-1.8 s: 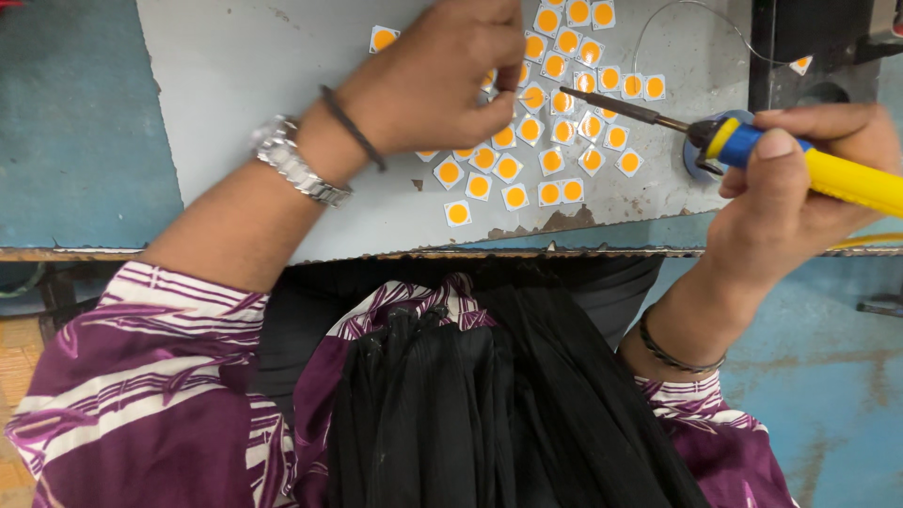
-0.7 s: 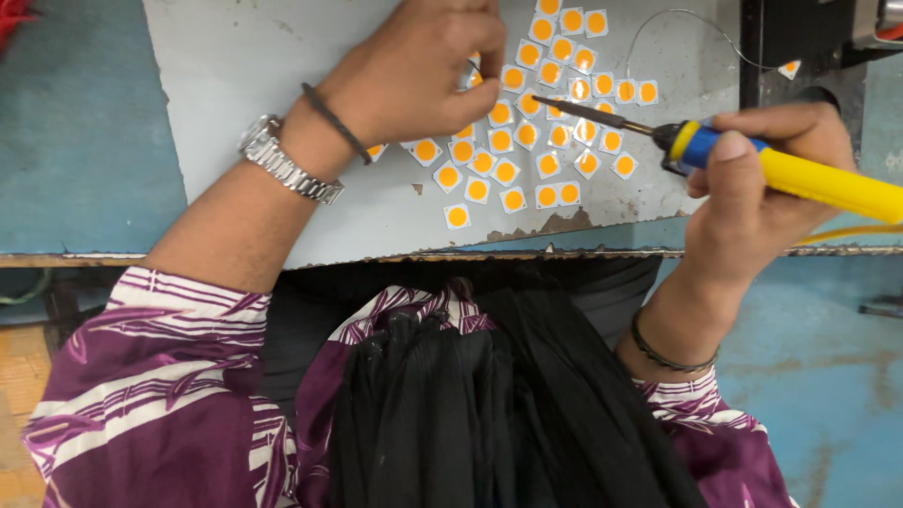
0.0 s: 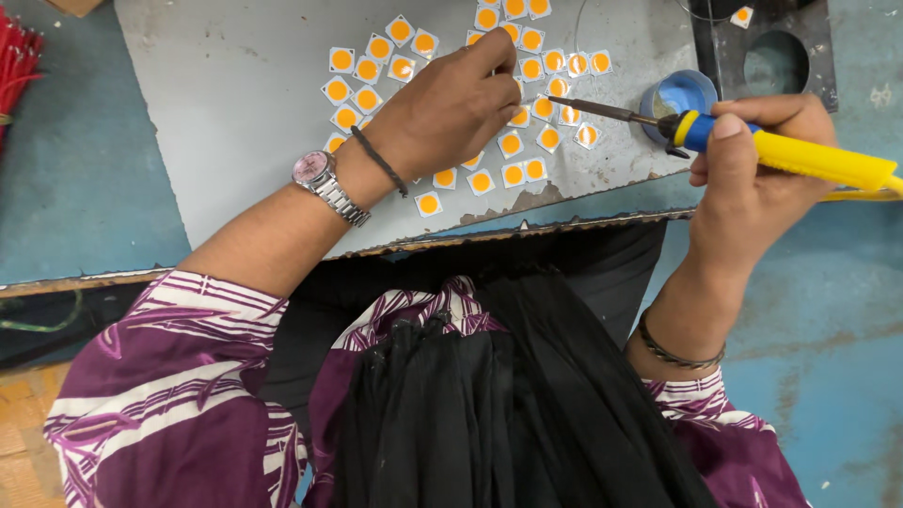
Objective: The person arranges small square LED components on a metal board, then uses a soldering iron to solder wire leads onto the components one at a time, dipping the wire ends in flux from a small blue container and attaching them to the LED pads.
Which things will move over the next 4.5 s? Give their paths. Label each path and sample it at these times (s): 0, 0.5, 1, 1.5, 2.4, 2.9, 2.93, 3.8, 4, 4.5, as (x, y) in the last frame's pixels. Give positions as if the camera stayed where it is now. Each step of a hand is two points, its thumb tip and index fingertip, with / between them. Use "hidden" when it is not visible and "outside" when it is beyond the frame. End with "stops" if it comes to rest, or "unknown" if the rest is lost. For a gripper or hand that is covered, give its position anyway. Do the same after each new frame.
yellow and blue soldering iron: (708, 134) (696, 128) (718, 127) (718, 151) (704, 161) (700, 163) (700, 164) (712, 186) (711, 188) (721, 168)
thin silver solder wire: (528, 103) (530, 102) (528, 83) (531, 101) (537, 129) (536, 127) (536, 127) (544, 151) (544, 152) (544, 126)
left hand: (516, 112)/(502, 106) (522, 116)/(506, 107) (516, 86)/(502, 78) (533, 127)/(524, 119) (522, 139)/(513, 134) (525, 138)/(518, 131) (525, 138)/(518, 131) (531, 162)/(522, 150) (530, 160)/(521, 151) (529, 136)/(519, 128)
right hand: (731, 113)/(731, 124) (719, 103)/(722, 117) (742, 107)/(744, 118) (745, 135)/(751, 143) (724, 143)/(729, 151) (720, 149)/(725, 154) (719, 148)/(724, 154) (736, 170)/(736, 177) (731, 172)/(733, 178) (750, 153)/(753, 158)

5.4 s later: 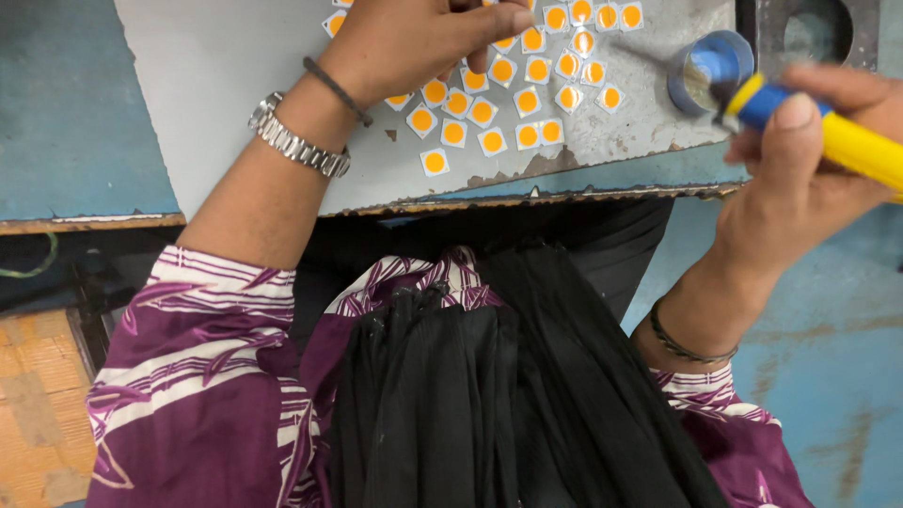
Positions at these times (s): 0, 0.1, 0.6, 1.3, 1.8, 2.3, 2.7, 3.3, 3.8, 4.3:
yellow and blue soldering iron: (768, 107) (775, 65) (738, 77) (710, 86) (694, 114) (831, 153) (800, 152) (758, 128) (797, 126) (735, 141)
thin silver solder wire: hidden hidden hidden (581, 80) (572, 95) (529, 108) (532, 108) (530, 111) (515, 98) (510, 117)
left hand: (519, 20)/(500, 36) (545, 25)/(529, 39) (595, 18)/(564, 83) (551, 84)/(543, 88) (548, 80)/(537, 90) (505, 108)/(488, 114) (507, 111)/(485, 121) (503, 114)/(485, 124) (490, 101)/(479, 100) (481, 111)/(471, 114)
right hand: (798, 103)/(807, 89) (772, 104)/(803, 47) (627, 66)/(689, 35) (617, 88)/(673, 54) (612, 131)/(661, 113) (861, 186)/(873, 119) (868, 135)/(829, 140) (795, 104)/(794, 111) (845, 106)/(831, 115) (770, 120)/(771, 124)

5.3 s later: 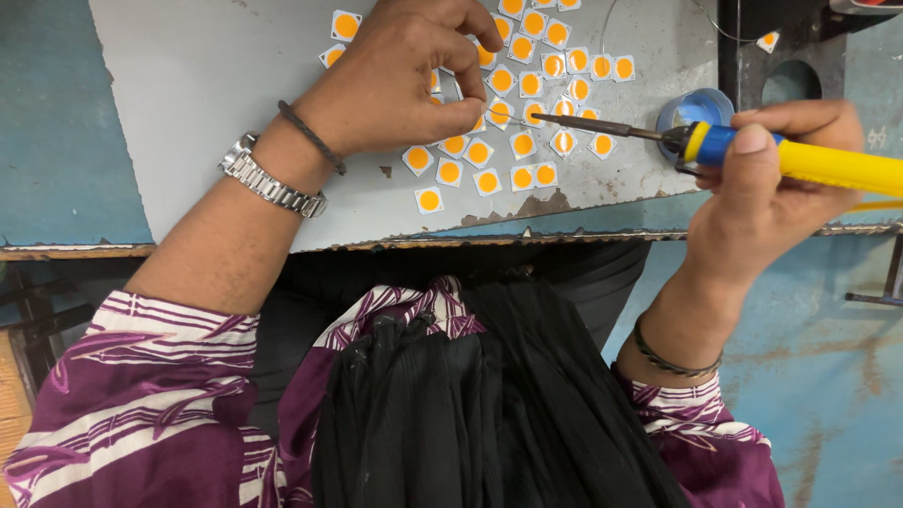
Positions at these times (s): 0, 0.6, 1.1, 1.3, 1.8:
yellow and blue soldering iron: (720, 147) (707, 149) (719, 168) stops
left hand: (462, 106)/(457, 108) (467, 104)/(459, 107) (479, 117)/(465, 117) stops
right hand: (754, 135)/(754, 135) (748, 133)/(746, 134) (757, 153)/(754, 157) (746, 149)/(742, 156) (757, 152)/(759, 150)

